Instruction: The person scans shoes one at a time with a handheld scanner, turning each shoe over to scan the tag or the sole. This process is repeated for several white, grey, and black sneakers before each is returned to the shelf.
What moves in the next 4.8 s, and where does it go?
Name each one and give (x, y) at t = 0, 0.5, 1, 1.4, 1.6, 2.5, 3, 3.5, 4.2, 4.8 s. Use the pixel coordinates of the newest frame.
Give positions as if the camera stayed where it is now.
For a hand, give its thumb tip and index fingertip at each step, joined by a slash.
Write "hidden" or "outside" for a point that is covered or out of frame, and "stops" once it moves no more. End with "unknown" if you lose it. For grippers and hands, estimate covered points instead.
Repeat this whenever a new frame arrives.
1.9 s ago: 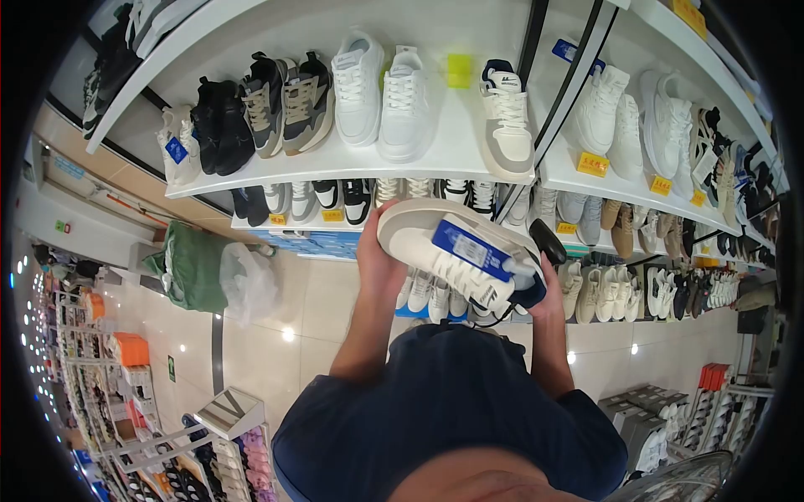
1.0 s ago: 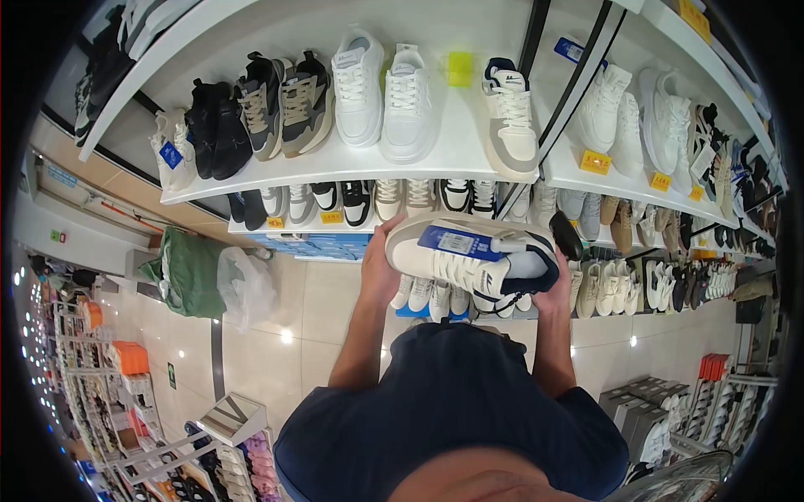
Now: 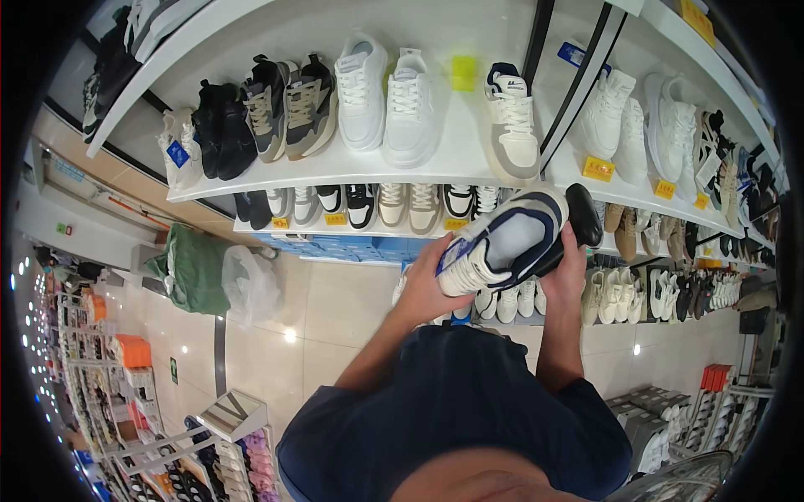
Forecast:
black handheld scanner: (583, 216) (570, 236) (587, 251) (587, 251) (582, 253) (514, 255) (499, 277) (487, 259) (477, 268) (470, 262)
cream, grey and navy sneaker: (500, 245) (451, 88) (467, 82) (462, 83) (464, 90) stops
white sneaker: (410, 109) (410, 109) (410, 109) (410, 109) (410, 109) (405, 103) (390, 86) (390, 267) (385, 259) (378, 259)
left hand: (471, 296)/(447, 234) (488, 150)/(450, 127) (495, 124)/(444, 105) (489, 131)/(451, 104) (490, 153)/(456, 125) (400, 135)/(404, 146) (386, 148)/(385, 135) (315, 290)/(349, 277) (320, 268)/(347, 255) (311, 263)/(333, 254)
right hand: (566, 224)/(559, 207) (550, 246)/(547, 228) (571, 261)/(567, 245) (572, 263)/(567, 246) (567, 266)/(562, 250) (496, 268)/(495, 253) (477, 283)/(482, 269) (460, 266)/(477, 240) (455, 271)/(468, 255) (450, 268)/(460, 249)

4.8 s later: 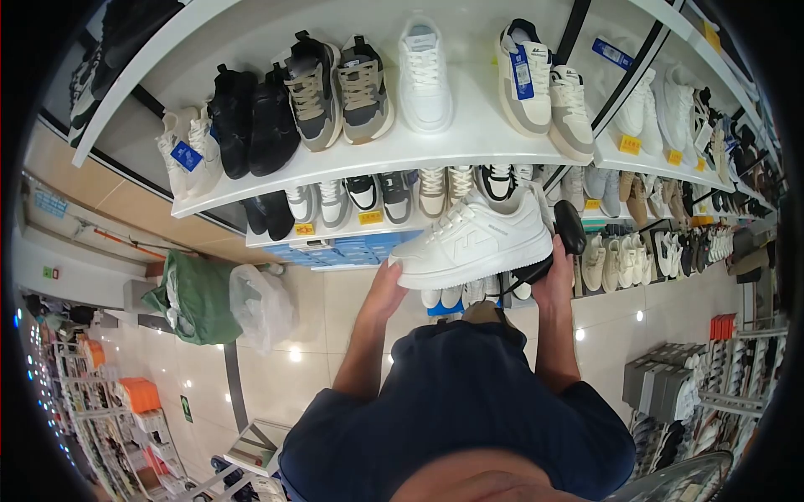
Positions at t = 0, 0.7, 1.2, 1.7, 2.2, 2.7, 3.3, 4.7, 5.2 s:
black handheld scanner: (569, 230) (570, 235) (572, 234) (572, 230) (564, 222) (570, 224) (574, 231) (601, 241) (593, 241)
white sneaker: (475, 241) (479, 244) (480, 242) (480, 240) (471, 236) (478, 235) (482, 236) (511, 247) (502, 249)
left hand: (398, 256)/(414, 244) (399, 257)/(418, 248) (400, 256)/(419, 247) (414, 274)/(419, 249) (409, 277)/(412, 249) (414, 269)/(419, 245) (390, 255)/(417, 239) (450, 289)/(449, 253) (425, 242)/(454, 242)
right hand: (557, 236)/(552, 220) (559, 240)/(553, 230) (559, 238)/(553, 226) (558, 235)/(551, 226) (551, 228)/(545, 220) (557, 229)/(551, 221) (564, 236)/(553, 227) (590, 247)/(578, 227) (571, 254)/(577, 222)

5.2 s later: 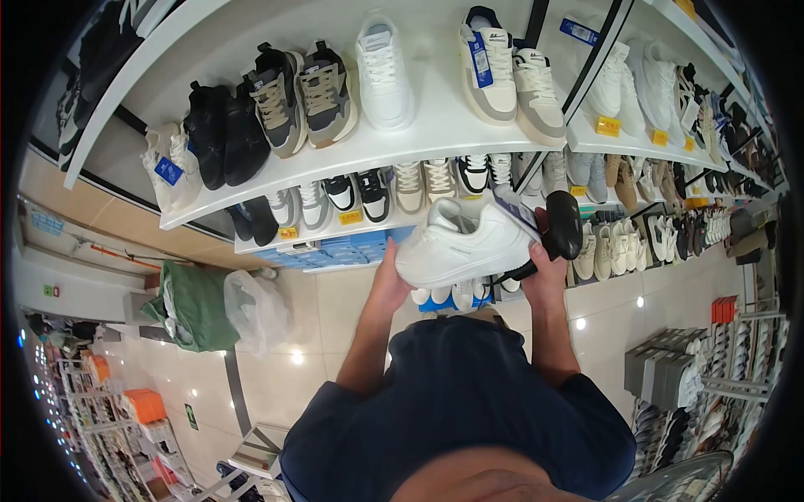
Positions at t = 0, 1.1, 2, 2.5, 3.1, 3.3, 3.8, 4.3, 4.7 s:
black handheld scanner: (562, 228) (563, 231) (563, 220) (564, 222) (581, 159) (573, 144) (570, 153) (571, 200) (575, 197)
white sneaker: (466, 242) (447, 109) (439, 85) stops
white sneaker: (384, 73) (384, 73) (384, 73) (384, 73) (383, 64) (384, 63) (388, 63) (380, 89) (483, 234)
left hand: (391, 239)/(423, 238) (459, 155)/(450, 151) (467, 133)/(421, 123) (410, 106)/(363, 94) (412, 102)/(359, 82) (411, 102)/(358, 81) (408, 103)/(359, 79) (410, 147)/(357, 115) (428, 291)/(443, 241)
right hand: (535, 244)/(546, 209) (543, 235)/(542, 222) (545, 227)/(544, 214) (546, 228)/(547, 216) (561, 167)/(563, 154) (554, 151)/(554, 140) (550, 160)/(552, 146) (551, 207)/(555, 188) (561, 214)/(561, 176)

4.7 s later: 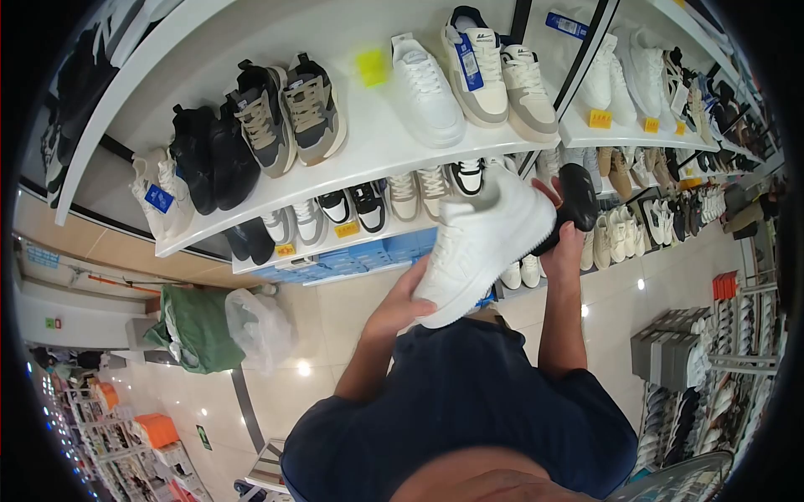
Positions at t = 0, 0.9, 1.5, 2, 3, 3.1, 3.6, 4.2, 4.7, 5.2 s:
black handheld scanner: (575, 200) (525, 209) (533, 197) (520, 212) (529, 239) (529, 241) (527, 247) (542, 257) (539, 279) (454, 306)
white sneaker: (485, 243) (429, 263) (459, 250) (361, 98) (371, 76) (371, 77) (371, 78) (372, 89) stops
left hand: (435, 306)/(445, 253) (346, 283)/(338, 251) (431, 307)/(421, 263) (368, 139)/(363, 128) (399, 117)/(341, 113) (401, 122)/(343, 109) (401, 125)/(345, 109) (416, 235)/(391, 217) (439, 343)/(428, 334) (390, 361)/(378, 348)
right hand: (563, 219)/(559, 178) (519, 221)/(497, 208) (510, 210)/(509, 187) (501, 226)/(499, 205) (510, 253)/(510, 233) (509, 256)/(509, 236) (508, 260)/(509, 242) (526, 273)/(522, 255) (527, 295)/(523, 286) (439, 324)/(439, 319)

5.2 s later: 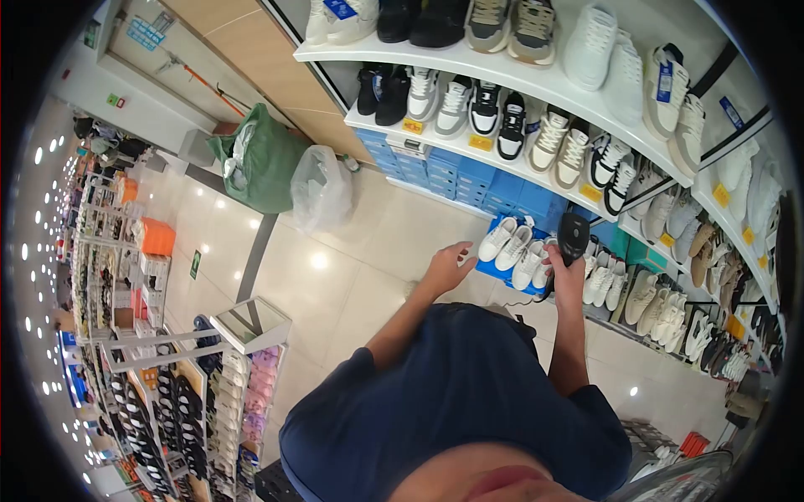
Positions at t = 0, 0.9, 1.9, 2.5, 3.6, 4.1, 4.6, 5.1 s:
black handheld scanner: (572, 240) (380, 185) (367, 135) (368, 152) (373, 123) (368, 132) (387, 132) (368, 139)
black sneaker: (392, 97) (392, 97) (392, 97) (382, 100) (329, 137) (338, 131) stops
left hand: (476, 261)/(470, 243) (355, 221)/(354, 213) (371, 120)/(377, 128) (378, 108)/(379, 111) (311, 144)/(325, 155) (342, 125)/(337, 126) (333, 118)/(339, 126) (337, 135)/(332, 138)
right hand: (552, 247)/(550, 245) (371, 203)/(381, 191) (355, 146)/(369, 139) (353, 160)/(368, 157) (344, 137)/(380, 115) (336, 146)/(372, 114) (350, 146)/(389, 113) (339, 152)/(374, 117)

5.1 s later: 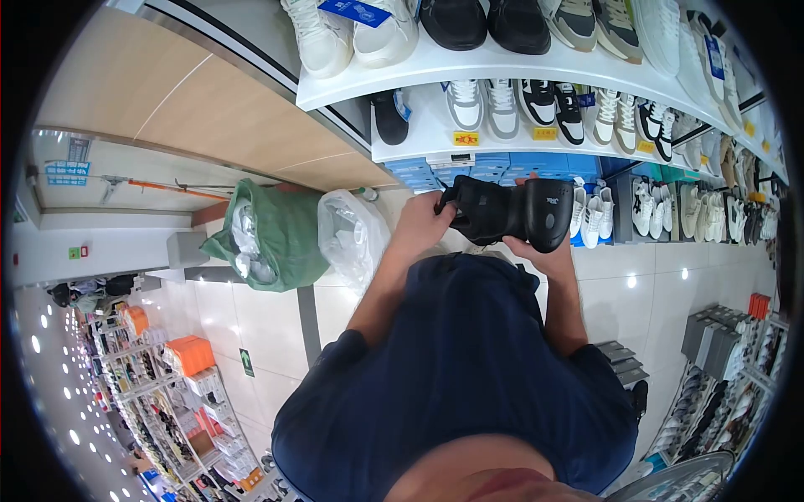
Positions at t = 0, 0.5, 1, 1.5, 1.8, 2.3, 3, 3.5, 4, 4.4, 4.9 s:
black handheld scanner: (546, 215) (575, 195) (577, 206) (580, 213) (580, 217) (578, 218) (570, 206) (564, 198) (553, 183) (551, 165) (528, 169)
black sneaker: (486, 211) (495, 209) (494, 208) (495, 210) (496, 212) (495, 213) (487, 204) (484, 199) (480, 202) (481, 204) (443, 189)
left hand: (457, 206)/(443, 210) (444, 193)/(457, 193) (432, 189)/(453, 195) (431, 188)/(454, 192) (430, 190)/(454, 193) (426, 188)/(452, 193) (420, 182)/(445, 187) (416, 177)/(441, 182) (422, 178)/(441, 189) (442, 211)/(455, 211) (419, 210)/(436, 218)
right hand: (507, 241)/(534, 178) (535, 228)/(553, 159) (529, 241)/(554, 164) (530, 246)/(556, 168) (530, 251)/(556, 171) (527, 251)/(552, 174) (521, 240)/(544, 166) (516, 233)/(539, 159) (513, 216)/(531, 159) (536, 187)/(532, 155) (510, 181)/(506, 179)

